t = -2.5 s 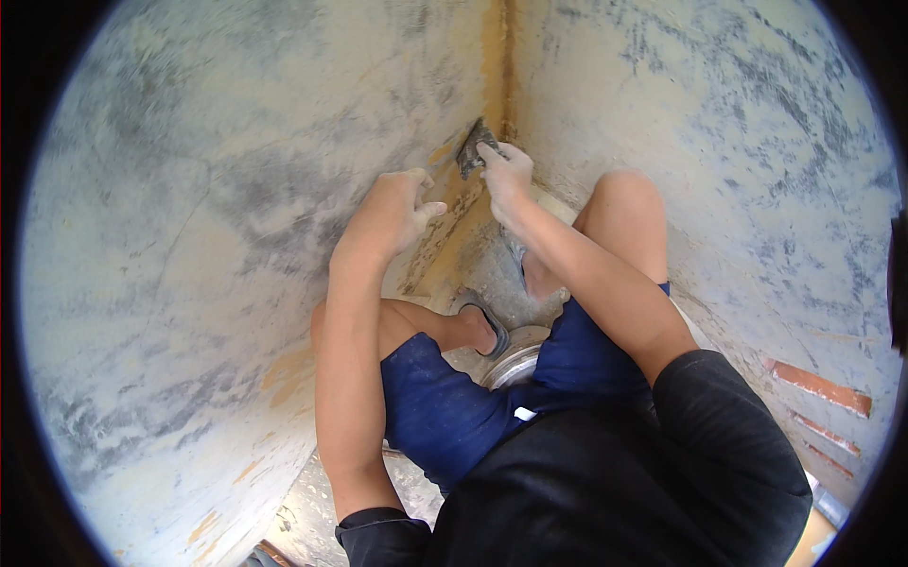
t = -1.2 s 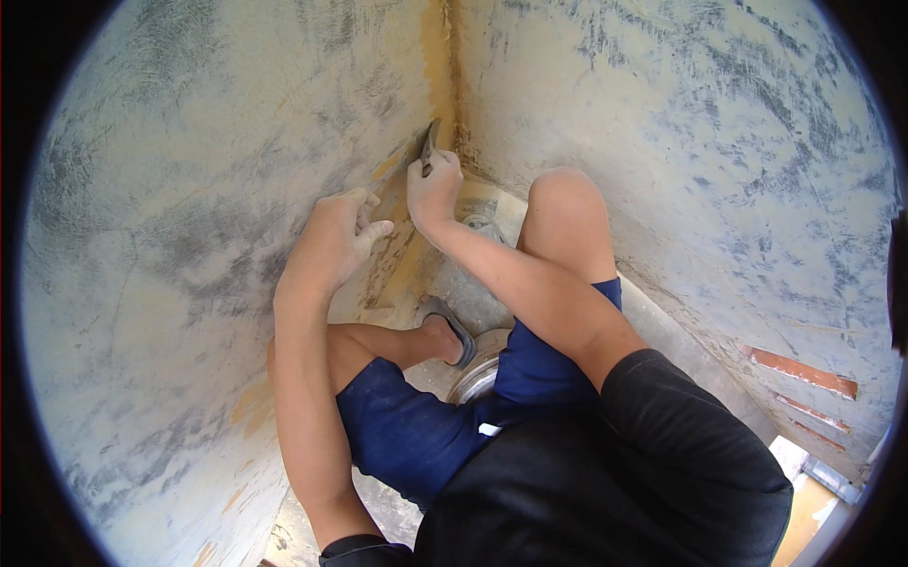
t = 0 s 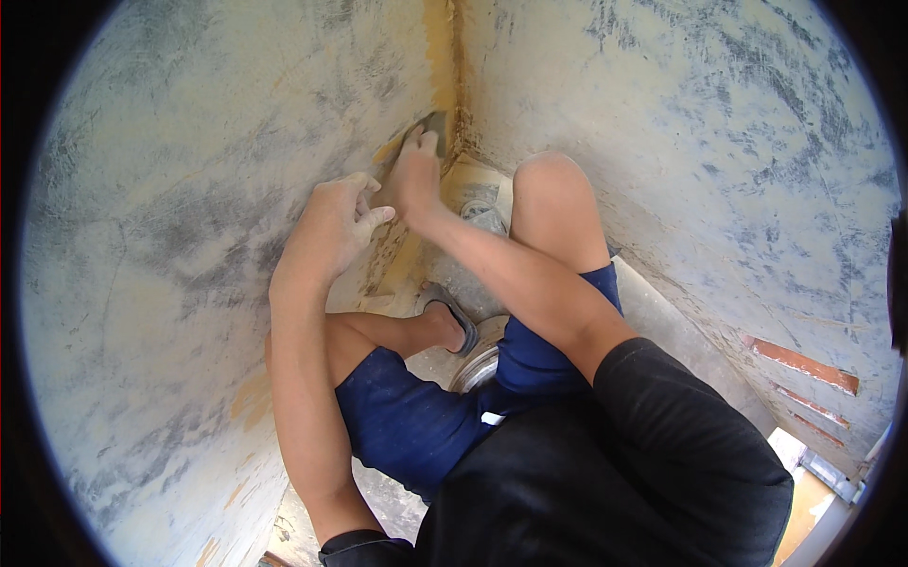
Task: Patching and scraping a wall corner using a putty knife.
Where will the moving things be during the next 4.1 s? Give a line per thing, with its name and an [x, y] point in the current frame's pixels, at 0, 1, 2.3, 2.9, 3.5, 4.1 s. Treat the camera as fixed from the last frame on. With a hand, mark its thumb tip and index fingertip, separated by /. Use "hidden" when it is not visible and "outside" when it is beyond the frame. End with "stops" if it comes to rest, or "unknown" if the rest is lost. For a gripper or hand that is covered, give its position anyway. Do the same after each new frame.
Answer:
flat dark gray sanding/scraping piece: [428, 133] [429, 136] [437, 125] [425, 134] [421, 130] [448, 114]
left hand: [388, 214]/[371, 189] [382, 147]/[386, 128] [373, 174]/[382, 163] [367, 174]/[377, 165] [369, 173]/[378, 165] [377, 167]/[386, 161]
right hand: [414, 130]/[411, 137] [412, 171]/[425, 135] [416, 145]/[431, 120] [407, 168]/[420, 131] [403, 170]/[428, 121] [431, 137]/[442, 113]

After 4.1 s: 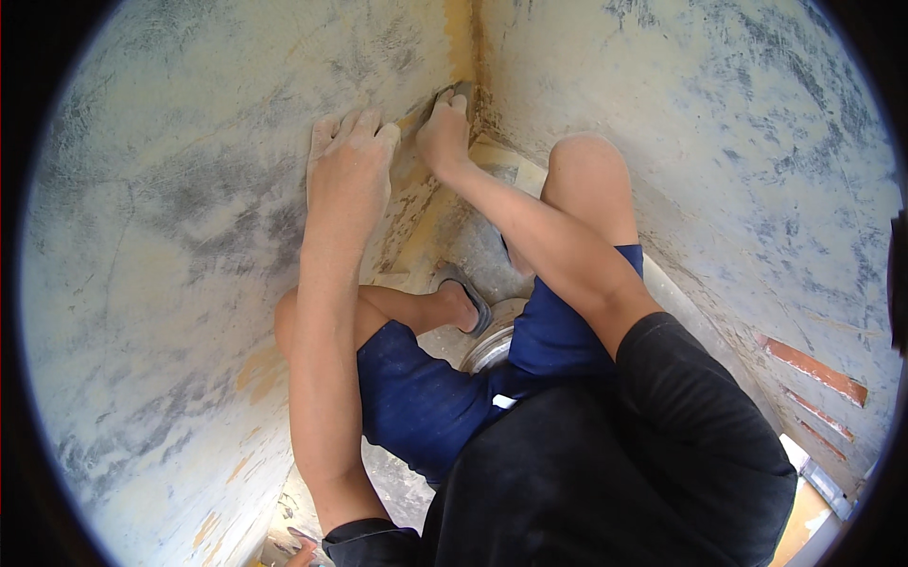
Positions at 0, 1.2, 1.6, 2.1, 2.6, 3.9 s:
flat dark gray sanding/scraping piece: [450, 98] [421, 116] [452, 95] [430, 106] [445, 103] [442, 105]
right hand: [433, 121]/[444, 97] [409, 149]/[418, 116] [433, 125]/[444, 90] [412, 140]/[429, 103] [427, 128]/[443, 94] [427, 117]/[428, 108]

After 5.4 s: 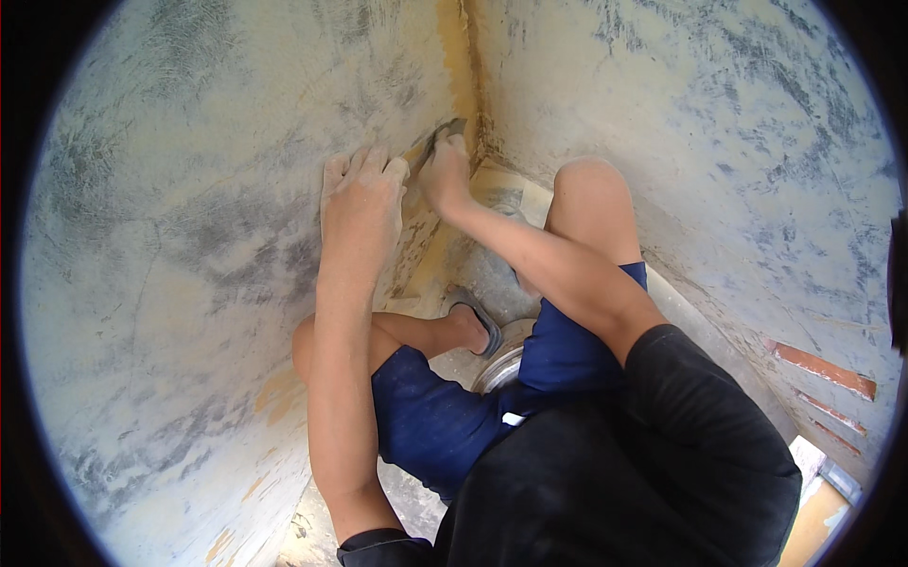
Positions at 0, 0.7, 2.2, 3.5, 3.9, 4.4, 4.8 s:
right hand: [436, 157]/[443, 132] [441, 141]/[443, 121] [431, 152]/[434, 136] [431, 152]/[438, 135] [433, 160]/[438, 135] [423, 169]/[428, 142] [441, 157]/[448, 130]

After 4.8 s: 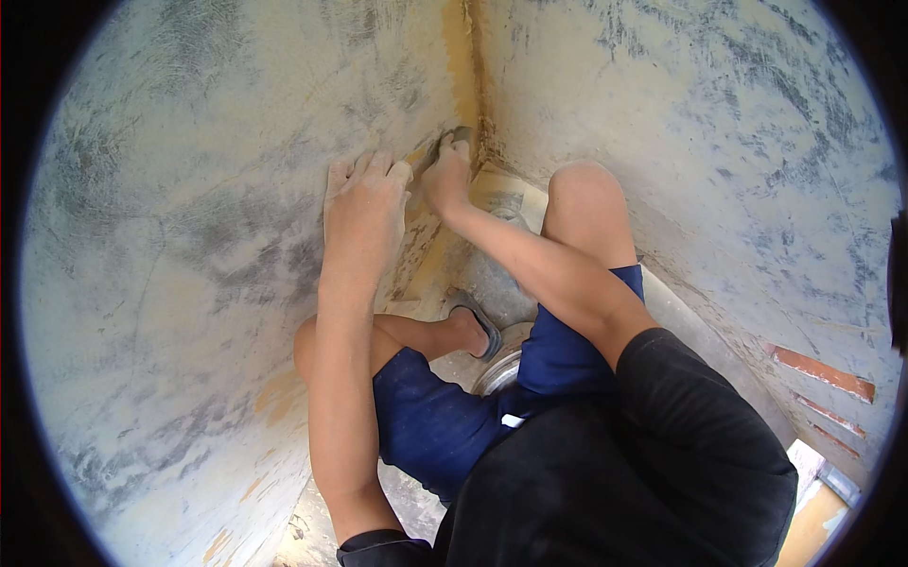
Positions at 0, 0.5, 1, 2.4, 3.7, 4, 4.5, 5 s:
flat dark gray sanding/scraping piece: [451, 142] [455, 138] [446, 141] [438, 146] [452, 141] [492, 136] [433, 158] [436, 156]
right hand: [442, 164]/[449, 137] [441, 163]/[451, 132] [431, 162]/[440, 140] [425, 168]/[431, 147] [441, 162]/[448, 135] [471, 146]/[476, 138] [425, 173]/[430, 155] [433, 169]/[434, 152]

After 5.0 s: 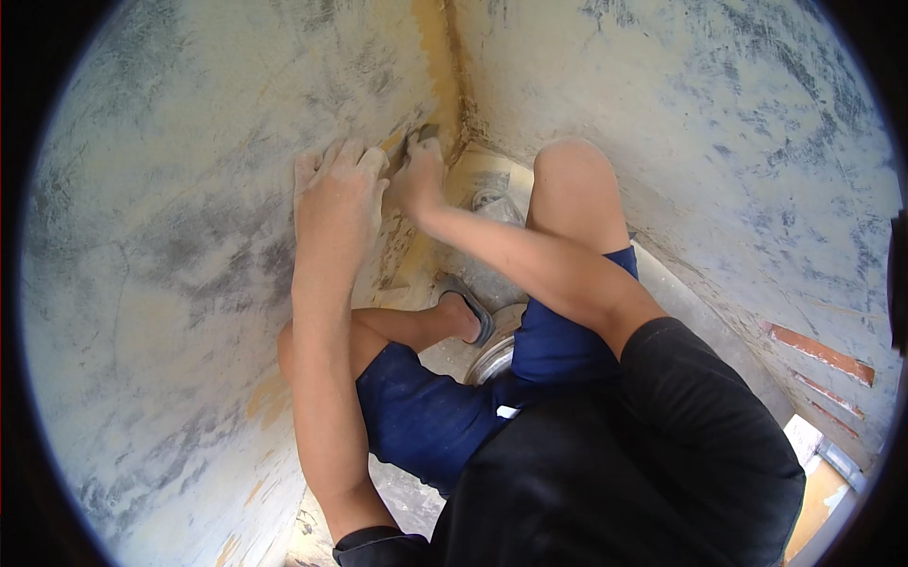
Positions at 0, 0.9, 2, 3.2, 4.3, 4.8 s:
flat dark gray sanding/scraping piece: [420, 139] [433, 128] [443, 138] [443, 166] [413, 147] [411, 148]
left hand: [381, 181]/[380, 167] [380, 182]/[379, 167] [379, 186]/[380, 173] [402, 205]/[377, 191] [397, 221]/[380, 197] [390, 178]/[383, 154]
right hand: [417, 152]/[418, 134] [421, 145]/[417, 135] [449, 143]/[449, 143] [431, 156]/[426, 147] [416, 147]/[417, 130] [419, 151]/[414, 139]

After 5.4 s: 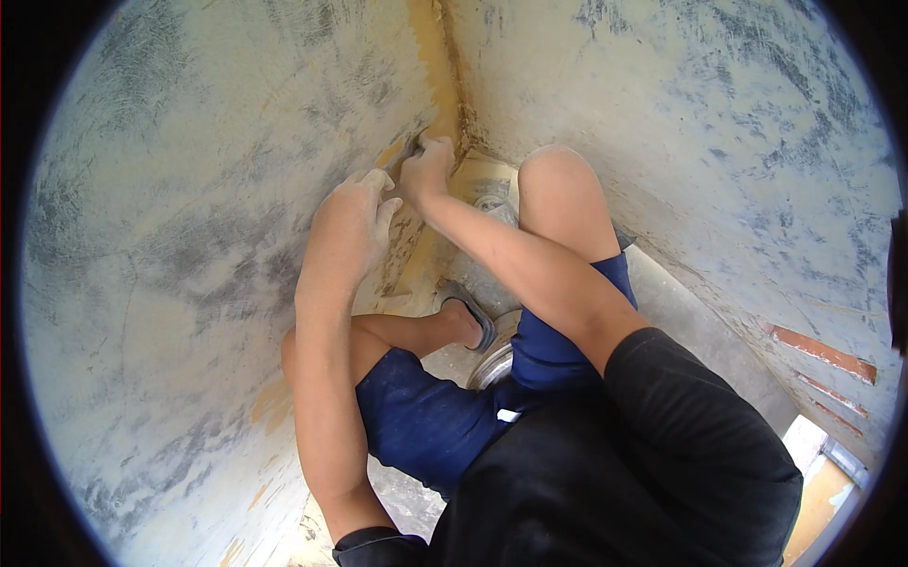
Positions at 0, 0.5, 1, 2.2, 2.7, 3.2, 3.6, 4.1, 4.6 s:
flat dark gray sanding/scraping piece: [418, 150] [410, 154] [404, 161] [421, 142] [407, 150] [404, 159] [419, 141] [410, 150] [402, 168]
left hand: [394, 201]/[383, 186] [393, 206]/[385, 191] [393, 212]/[384, 194] stops
right hand: [420, 153]/[418, 142] [416, 155]/[415, 145] [410, 166]/[406, 156] [417, 151]/[416, 140] [408, 158]/[404, 145] [408, 170]/[404, 153] [418, 157]/[419, 135] [416, 158]/[413, 141] [410, 166]/[409, 148]

